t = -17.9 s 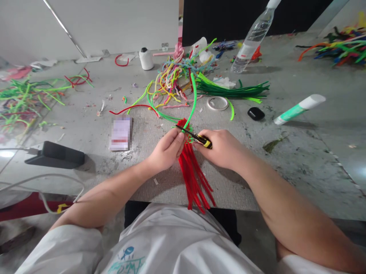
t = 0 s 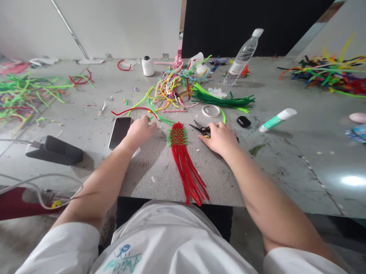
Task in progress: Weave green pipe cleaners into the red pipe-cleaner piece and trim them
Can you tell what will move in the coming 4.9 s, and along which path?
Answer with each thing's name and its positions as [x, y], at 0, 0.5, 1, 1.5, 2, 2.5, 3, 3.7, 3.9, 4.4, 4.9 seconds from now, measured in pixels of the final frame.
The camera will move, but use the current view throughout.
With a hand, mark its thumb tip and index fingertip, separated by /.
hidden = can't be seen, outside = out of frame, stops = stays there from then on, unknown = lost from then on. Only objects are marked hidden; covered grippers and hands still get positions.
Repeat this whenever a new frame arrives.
bright green pipe cleaner: [152, 118] [172, 134] [174, 136] [169, 142] [165, 137] [162, 137] stops
left hand: [151, 123]/[148, 123] [166, 136]/[168, 142] [167, 142]/[170, 142] [162, 148]/[163, 148] [155, 140]/[159, 140] [174, 144]/[176, 146] [170, 152]/[173, 149] [170, 154]/[173, 155] [171, 157]/[174, 156] [174, 158]/[176, 158] [173, 160]/[177, 161]
right hand: [197, 135]/[205, 130] [190, 135]/[189, 132] [178, 156]/[176, 155] [174, 157]/[174, 155] [177, 157]/[179, 164] [180, 154]/[180, 156] [176, 159]/[179, 160] [182, 158]/[180, 157] [183, 160]/[182, 159] [185, 162]/[186, 163] [188, 162]/[186, 160]

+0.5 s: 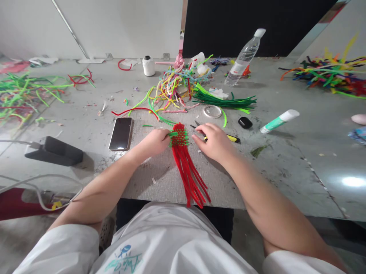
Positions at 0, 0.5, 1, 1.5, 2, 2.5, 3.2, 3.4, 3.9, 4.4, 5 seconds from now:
bright green pipe cleaner: [173, 135] [175, 137] [169, 143] [166, 137] [163, 137] stops
left hand: [167, 137]/[168, 143] [168, 143]/[171, 143] [162, 148]/[163, 149] [156, 140]/[160, 141] [175, 145]/[177, 147] [171, 153]/[173, 150] [171, 155]/[174, 156] [172, 158]/[175, 157] [175, 159]/[177, 159] [173, 161]/[178, 162] [173, 166]/[171, 167]
right hand: [191, 136]/[190, 133] [179, 157]/[176, 156] [175, 158]/[175, 156] [178, 158]/[180, 165] [181, 155]/[181, 157] [177, 160]/[179, 161] [183, 160]/[181, 158] [184, 161]/[183, 160] [186, 163]/[187, 165] [189, 163]/[187, 161] [190, 167]/[189, 163]

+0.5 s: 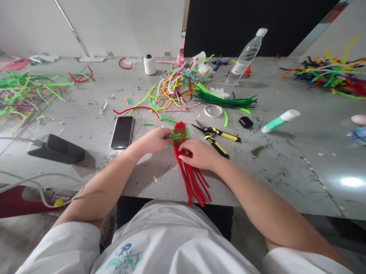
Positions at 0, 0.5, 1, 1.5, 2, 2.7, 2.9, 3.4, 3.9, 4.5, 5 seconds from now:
bright green pipe cleaner: [176, 136] [171, 142] [167, 137] [164, 136] stops
left hand: [169, 142]/[172, 142] [164, 147]/[165, 148] [157, 139]/[161, 140] [176, 144]/[178, 146] [172, 152]/[175, 149] [172, 154]/[175, 155] [173, 157]/[176, 156] [176, 158]/[178, 158] [175, 160]/[179, 161] [174, 165]/[172, 166] [179, 161]/[181, 164]
right hand: [180, 156]/[178, 155] [176, 157]/[176, 155] [179, 157]/[181, 164] [182, 154]/[182, 156] [178, 159]/[181, 160] [184, 159]/[182, 157] [185, 160]/[184, 159] [187, 162]/[189, 164] [191, 162]/[188, 160] [191, 166]/[190, 162] [186, 167]/[186, 167]

